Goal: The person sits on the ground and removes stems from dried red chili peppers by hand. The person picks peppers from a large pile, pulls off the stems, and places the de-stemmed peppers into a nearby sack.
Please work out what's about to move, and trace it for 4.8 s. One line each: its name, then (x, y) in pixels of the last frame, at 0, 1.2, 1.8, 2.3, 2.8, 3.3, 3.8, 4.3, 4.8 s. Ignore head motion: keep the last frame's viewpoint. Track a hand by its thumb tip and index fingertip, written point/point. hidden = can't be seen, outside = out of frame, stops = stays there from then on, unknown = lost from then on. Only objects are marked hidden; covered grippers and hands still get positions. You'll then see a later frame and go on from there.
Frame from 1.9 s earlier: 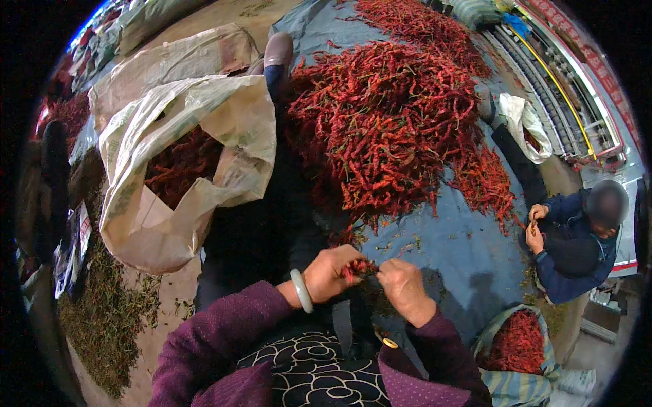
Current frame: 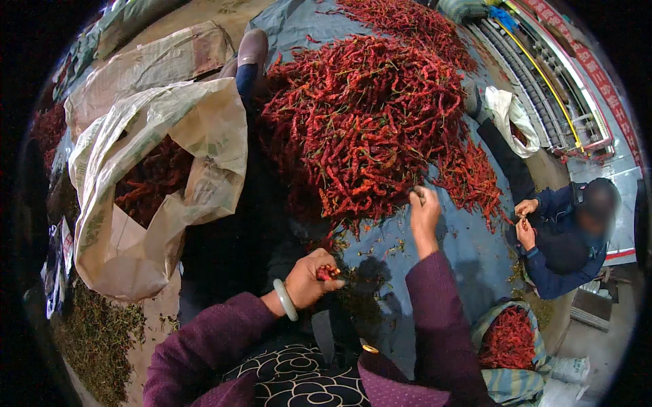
bunch of dried red chili peppers: (327, 273) (326, 272) (314, 286) (309, 264) (309, 262) (305, 255) (359, 237) (336, 275) (328, 276)
dried red chili pepper: hidden hidden hidden hidden hidden (409, 147) (374, 234) hidden hidden
left hand: (339, 281)/(333, 274) (344, 268)/(344, 263) (335, 286)/(333, 288) (331, 259)/(328, 261) (330, 260)/(327, 262) (327, 247)/(327, 248) (372, 238)/(376, 231) (357, 272)/(360, 271) (351, 273)/(351, 265)
right hand: (409, 192)/(413, 186) (350, 263)/(348, 253) (353, 266)/(358, 266) (417, 150)/(422, 143) (417, 169)/(426, 155) (420, 147)/(418, 145) (386, 222)/(385, 223) (370, 245)/(374, 251) (368, 244)/(367, 244)

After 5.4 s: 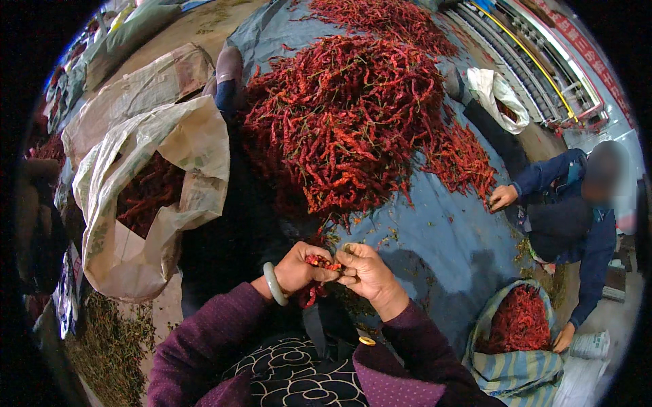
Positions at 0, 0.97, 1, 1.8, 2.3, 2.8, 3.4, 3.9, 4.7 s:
bunch of dried red chili peppers: (319, 273) (313, 260) (313, 260) (311, 263) (308, 267) (339, 269) (325, 278) (314, 274) (322, 264)
left hand: (336, 274)/(333, 274) (324, 241)/(323, 239) (323, 241)/(322, 238) (321, 250)/(326, 243) (315, 254)/(320, 245) (350, 272)/(351, 264) (343, 274)/(344, 271) (333, 266)/(334, 264) (338, 260)/(340, 253)
right hand: (340, 251)/(343, 254) (361, 235)/(365, 242) (365, 239)/(368, 247) (408, 198)/(411, 196) (397, 196)/(400, 198) (357, 260)/(361, 259) (348, 261)/(354, 265) (369, 252)/(374, 260) (409, 215)/(412, 216)

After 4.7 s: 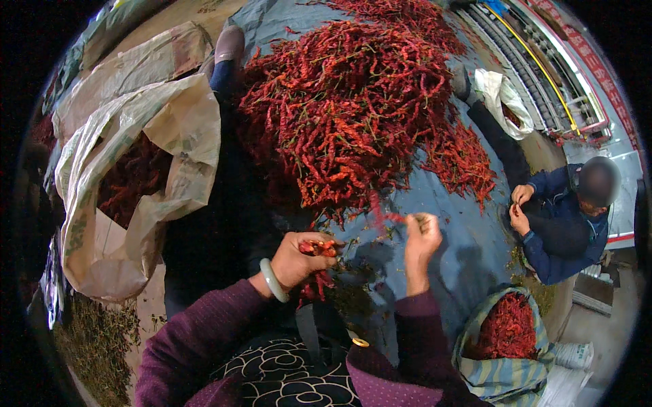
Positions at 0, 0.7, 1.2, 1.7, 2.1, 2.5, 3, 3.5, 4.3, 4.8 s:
bunch of dried red chili peppers: (317, 265) (327, 282) (302, 271) (329, 272) (333, 277) (301, 274) (320, 267) (338, 282) (305, 271) (315, 276)
dried red chili pepper: hidden hidden hidden hidden hidden hidden (359, 230) (349, 284) hidden hidden
left hand: (334, 261)/(336, 254) (341, 288)/(337, 285) (321, 266)/(324, 253) (345, 275)/(343, 260) (347, 290)/(347, 284) (320, 275)/(323, 268) (338, 272)/(339, 260) (350, 293)/(345, 287) (318, 261)/(324, 250) (330, 268)/(339, 246)
right hand: (411, 217)/(413, 219) (355, 270)/(354, 270) (360, 199)/(362, 202) (351, 256)/(353, 255) (354, 266)/(360, 267) (370, 242)/(371, 235) (372, 237)/(374, 236) (354, 280)/(360, 279) (370, 204)/(369, 197) (360, 248)/(358, 246)

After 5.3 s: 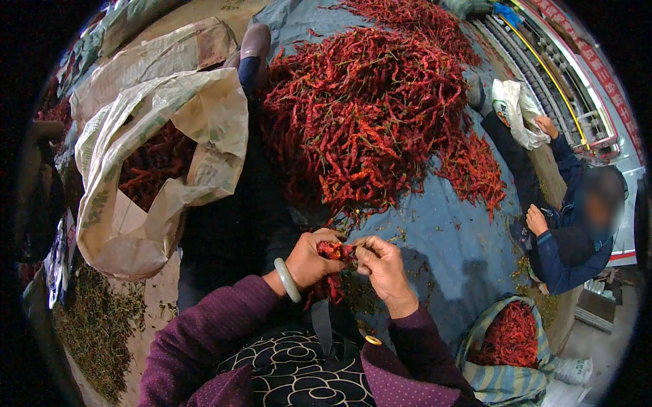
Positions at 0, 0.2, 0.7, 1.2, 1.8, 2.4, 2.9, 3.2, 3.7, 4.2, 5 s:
bunch of dried red chili peppers: (328, 265) (327, 265) (332, 269) (332, 270) (320, 278) (313, 279) (312, 280) (321, 279) (314, 284) (314, 271) (294, 259)
left hand: (342, 263)/(348, 243) (346, 269)/(348, 252) (353, 271)/(353, 267) (345, 259)/(347, 254) (336, 286)/(356, 241) (317, 282)/(351, 233) (314, 281)/(352, 238) (323, 277)/(352, 244) (322, 288)/(351, 262) (320, 264)/(327, 252) (302, 238)/(307, 238)
right hand: (359, 250)/(357, 247) (362, 245)/(364, 246) (360, 250)/(365, 254) (354, 241)/(359, 246) (372, 257)/(371, 254) (333, 279)/(342, 272) (332, 279)/(340, 271) (339, 267)/(346, 270) (395, 241)/(391, 250) (334, 182)/(327, 177) (384, 219)/(382, 214)

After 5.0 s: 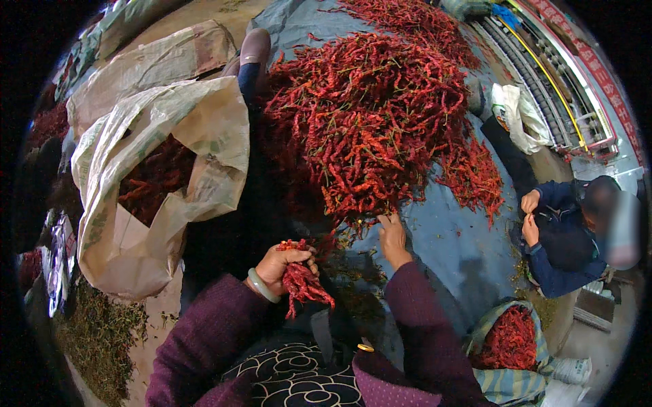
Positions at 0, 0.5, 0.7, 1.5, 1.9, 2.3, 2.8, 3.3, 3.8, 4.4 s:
bunch of dried red chili peppers: (300, 273) (330, 281) (336, 282) (320, 289) (327, 301) (328, 305) (317, 301) (321, 302) (317, 303) (281, 284)
dried red chili pepper: hidden (381, 258) (367, 268) hidden hidden hidden hidden hidden hidden hidden
left hand: (307, 251)/(312, 251) (343, 266)/(345, 259) (349, 274)/(349, 266) (334, 272)/(337, 267) (342, 289)/(346, 284) (347, 303)/(349, 301) (336, 296)/(338, 289) (340, 290)/(339, 282) (337, 296)/(333, 284) (289, 267)/(287, 261)
right hand: (386, 227)/(385, 222) (373, 260)/(376, 257) (361, 272)/(364, 272) (357, 282)/(358, 274) (349, 276)/(352, 277) (350, 284)/(350, 289) (355, 269)/(354, 266) (342, 278)/(341, 286) (368, 269)/(358, 282) (335, 221)/(340, 227)

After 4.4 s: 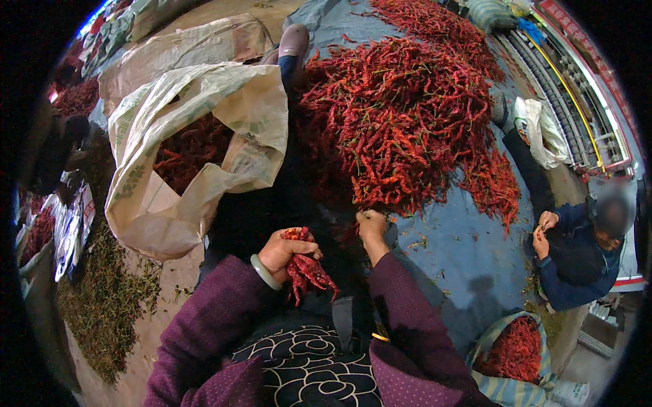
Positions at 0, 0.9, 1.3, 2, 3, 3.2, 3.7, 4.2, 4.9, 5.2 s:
bunch of dried red chili peppers: (305, 263) (366, 291) (320, 247) (365, 272) (333, 266) (239, 235) (309, 263) (340, 267) (342, 271) (349, 296)
left hand: (314, 247)/(312, 241) (375, 304)/(374, 299) (331, 233)/(338, 217) (379, 275)/(380, 264) (350, 255)/(354, 248) (236, 216)/(245, 203) (321, 249)/(323, 240) (358, 255)/(355, 246) (361, 266)/(362, 258) (367, 293)/(368, 288)
right hand: (358, 213)/(362, 219) (386, 289)/(391, 291) (404, 282)/(408, 275) (407, 260)/(400, 255) (389, 253)/(389, 259) (373, 261)/(375, 251) (386, 246)/(380, 251) (361, 252)/(358, 245) (372, 250)/(373, 252) (381, 243)/(383, 246)

